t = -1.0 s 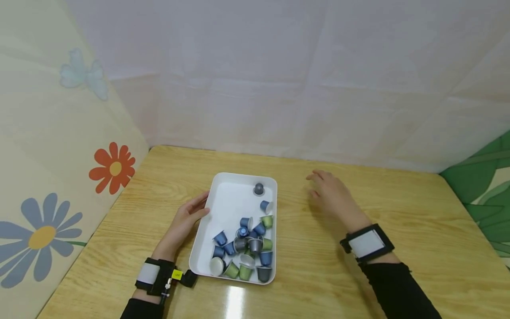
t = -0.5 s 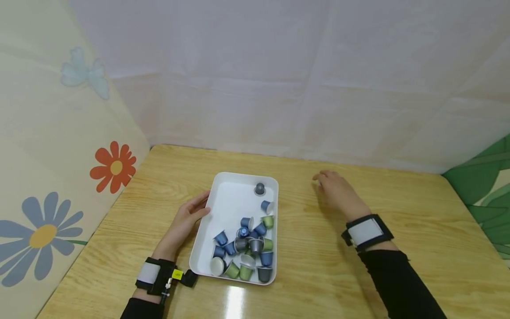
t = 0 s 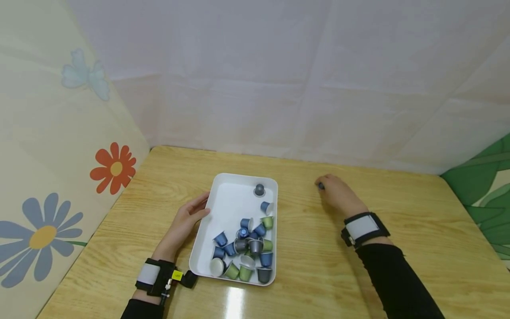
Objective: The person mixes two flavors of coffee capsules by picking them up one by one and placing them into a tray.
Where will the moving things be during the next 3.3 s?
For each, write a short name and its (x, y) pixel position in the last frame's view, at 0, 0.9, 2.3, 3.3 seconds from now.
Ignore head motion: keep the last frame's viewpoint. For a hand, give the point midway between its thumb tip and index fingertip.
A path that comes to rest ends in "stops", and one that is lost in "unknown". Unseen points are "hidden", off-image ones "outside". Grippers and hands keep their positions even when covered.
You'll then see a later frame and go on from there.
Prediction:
blue coffee capsule: (321, 186) (325, 193) (275, 246) hidden
right hand: (330, 187) (336, 195) (282, 243) (268, 271)

